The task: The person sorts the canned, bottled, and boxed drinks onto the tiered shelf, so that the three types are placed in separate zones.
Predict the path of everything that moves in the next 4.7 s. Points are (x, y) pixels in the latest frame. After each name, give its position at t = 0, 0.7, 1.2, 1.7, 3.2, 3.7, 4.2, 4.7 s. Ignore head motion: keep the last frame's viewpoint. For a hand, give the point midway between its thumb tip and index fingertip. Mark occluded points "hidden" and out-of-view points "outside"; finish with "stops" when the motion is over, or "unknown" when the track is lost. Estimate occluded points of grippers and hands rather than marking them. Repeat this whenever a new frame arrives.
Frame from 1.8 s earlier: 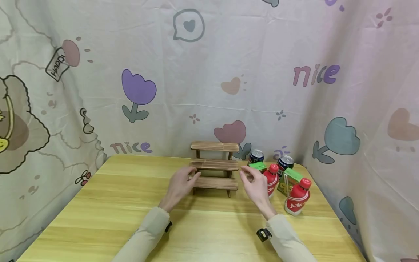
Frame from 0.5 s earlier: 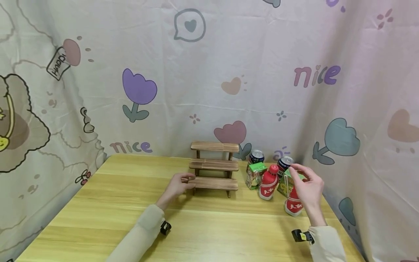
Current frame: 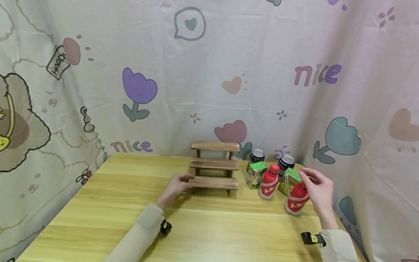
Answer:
red and white drink bottle: (298, 198) (298, 196) (298, 196) (298, 197) (284, 187) (269, 186) (251, 180) (239, 171)
right hand: (298, 172) (297, 185) (296, 191) (297, 192) (284, 180) (268, 179) (248, 174) (236, 165)

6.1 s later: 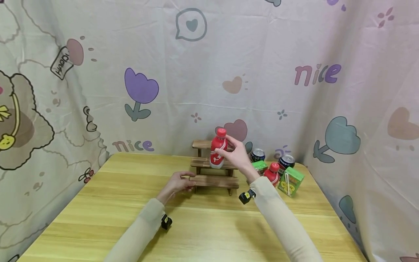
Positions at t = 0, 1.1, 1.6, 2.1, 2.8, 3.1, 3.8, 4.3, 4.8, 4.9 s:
red and white drink bottle: (219, 148) (211, 131) stops
right hand: (212, 142) (204, 126) (204, 122) (203, 121) (203, 121) (205, 122) (212, 127) (215, 134) (221, 144) (223, 145)

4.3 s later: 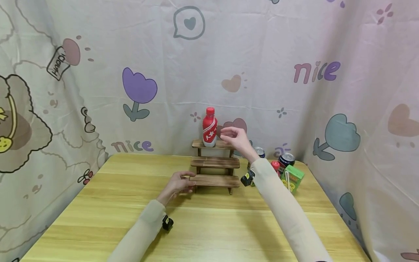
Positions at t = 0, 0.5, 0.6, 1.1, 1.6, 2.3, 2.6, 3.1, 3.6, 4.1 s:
red and white drink bottle: (275, 168) (275, 168) (275, 168) (275, 168) (275, 168) (275, 168) (275, 168) (266, 180) stops
right hand: (215, 134) (221, 143) (223, 144) (232, 150) (246, 151) (261, 154) (266, 159) (266, 168) (266, 173) (267, 174)

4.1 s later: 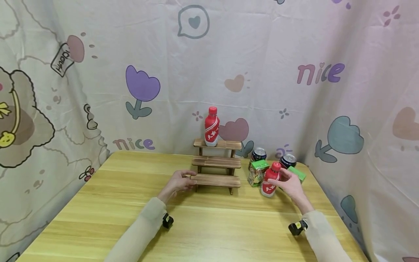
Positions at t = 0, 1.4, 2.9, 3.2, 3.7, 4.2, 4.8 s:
red and white drink bottle: (270, 180) (258, 167) (243, 152) (239, 150) (233, 142) (230, 133) (230, 128)
right hand: (268, 174) (257, 160) (237, 145) (232, 143) (228, 132) (225, 124) (224, 120)

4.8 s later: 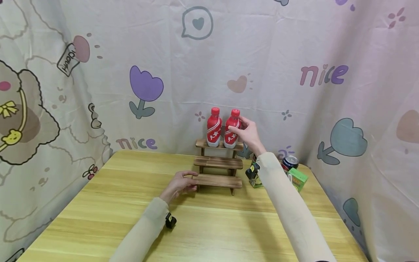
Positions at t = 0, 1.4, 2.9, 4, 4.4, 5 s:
right hand: (226, 120) (226, 121) (242, 140) (257, 162) (257, 166) (256, 169)

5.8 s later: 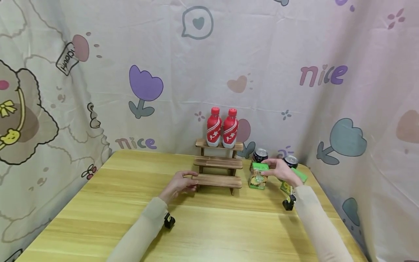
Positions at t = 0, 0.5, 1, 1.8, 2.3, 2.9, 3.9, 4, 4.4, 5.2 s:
green drink carton: (259, 176) (258, 176) (257, 175) (254, 163) (253, 158) (240, 156) (220, 154) (219, 154) (215, 152) (212, 151)
right hand: (256, 170) (257, 171) (255, 168) (253, 156) (250, 150) (237, 148) (217, 146) (215, 146) (212, 144) (210, 142)

